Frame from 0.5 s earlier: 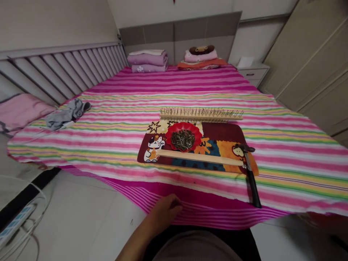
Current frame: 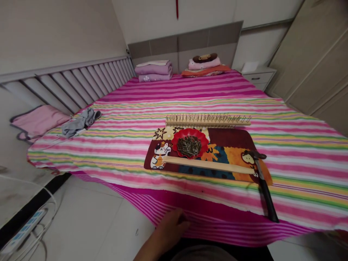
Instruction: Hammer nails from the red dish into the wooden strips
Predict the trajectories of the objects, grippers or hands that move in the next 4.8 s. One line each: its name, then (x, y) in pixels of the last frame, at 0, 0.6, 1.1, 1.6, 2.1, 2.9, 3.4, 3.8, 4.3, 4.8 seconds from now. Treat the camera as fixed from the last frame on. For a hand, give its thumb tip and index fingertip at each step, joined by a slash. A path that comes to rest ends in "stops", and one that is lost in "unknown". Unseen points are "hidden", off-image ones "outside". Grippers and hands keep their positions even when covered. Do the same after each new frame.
claw hammer with black grip: (263, 181) (263, 181) (261, 177) (261, 177) (261, 178) (261, 177) (261, 177) (261, 180) (280, 189) (253, 170)
wooden strip with rows of small holes: (207, 165) (207, 165) (207, 165) (207, 165) (207, 165) (207, 165) (207, 165) (207, 165) (207, 165) (200, 158)
small metal nail: hidden hidden hidden hidden hidden hidden hidden (181, 133) (160, 155) hidden
left hand: (186, 224)/(188, 225) (177, 181)/(178, 181) (191, 152)/(190, 154) (191, 151)/(191, 154) (187, 147)/(188, 146) (183, 137)/(183, 137) (197, 142)/(196, 144) (183, 132)/(179, 132) (160, 155)/(157, 157) (170, 156)/(166, 160)

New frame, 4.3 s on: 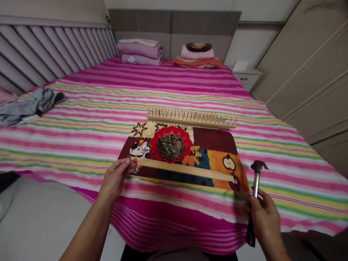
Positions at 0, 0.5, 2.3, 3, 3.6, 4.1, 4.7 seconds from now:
claw hammer with black grip: (254, 197) (232, 178) hidden (212, 198) (160, 189) (153, 190) (194, 192)
wooden strip with rows of small holes: (183, 169) (178, 167) (181, 174) (184, 175) (186, 176) (187, 176) (183, 181)
small metal nail: (132, 159) hidden (134, 160) (138, 165) (139, 168) hidden hidden
left hand: (132, 160)/(130, 161) (145, 160)/(141, 164) (135, 162)/(132, 161) (138, 167)/(137, 168) (139, 171)/(141, 170) stops
right hand: (246, 191)/(248, 188) (223, 172)/(224, 173) unknown

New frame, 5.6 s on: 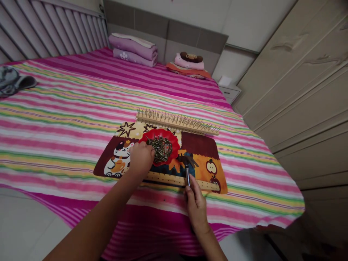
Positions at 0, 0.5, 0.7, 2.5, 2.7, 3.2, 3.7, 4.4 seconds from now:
claw hammer with black grip: (189, 183) (188, 182) (188, 183) (171, 186) (149, 193) (146, 192) (171, 186) (195, 182)
small metal nail: hidden hidden (147, 145) (128, 173) (129, 175) hidden hidden hidden
left hand: (152, 150)/(152, 152) (154, 148)/(153, 151) (149, 142)/(146, 143) (128, 175)/(128, 175) (129, 176)/(130, 175) (129, 176)/(131, 175) (129, 176)/(130, 175) (147, 163)/(149, 161)
right hand: (189, 187)/(188, 175) (189, 187)/(188, 174) (189, 186)/(188, 174) (172, 194)/(169, 177) (153, 200)/(145, 181) (147, 199)/(140, 177) unknown

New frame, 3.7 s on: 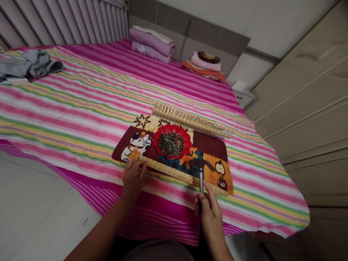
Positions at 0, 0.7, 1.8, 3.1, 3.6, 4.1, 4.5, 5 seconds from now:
claw hammer with black grip: (185, 178) (205, 178) stops
small metal nail: hidden hidden hidden hidden (164, 136) (156, 149) (147, 161) (145, 164)
left hand: (145, 163)/(146, 163) (163, 154)/(165, 152) (179, 142)/(175, 144) (159, 141)/(161, 138) (165, 138)/(164, 136) (155, 151)/(153, 144) (146, 164)/(142, 159) (147, 166)/(140, 163)

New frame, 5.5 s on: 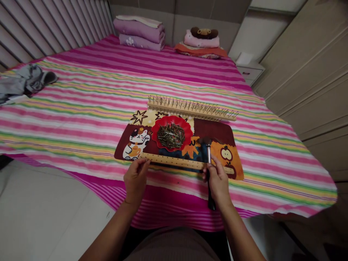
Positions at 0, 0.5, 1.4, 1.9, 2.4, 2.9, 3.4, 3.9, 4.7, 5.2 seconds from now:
claw hammer with black grip: (209, 167) (209, 166) (167, 174) (178, 171) (216, 170) (208, 168) (209, 168) (209, 168) (209, 168) (165, 170)
wooden strip with rows of small holes: (185, 163) (185, 163) (184, 165) (184, 164) (178, 162) (184, 161) (184, 161) (184, 161) (177, 160) (175, 162)
small metal nail: hidden hidden hidden hidden hidden hidden (165, 126) (141, 154) (145, 154) (146, 156)
left hand: (148, 161)/(146, 159) (150, 160)/(149, 160) (151, 161)/(153, 160) (151, 161)/(153, 160) (142, 156)/(141, 155) (173, 134)/(174, 134) (163, 129)/(162, 130) (141, 157)/(139, 156) (145, 156)/(144, 155) (146, 157)/(146, 157)
right hand: (208, 163)/(208, 154) (208, 163)/(208, 154) (171, 180)/(163, 163) (180, 180)/(175, 162) (215, 168)/(217, 160) (209, 166)/(209, 157) (209, 166)/(209, 158) (208, 166)/(209, 158) (209, 167)/(209, 159) (169, 176)/(161, 162)

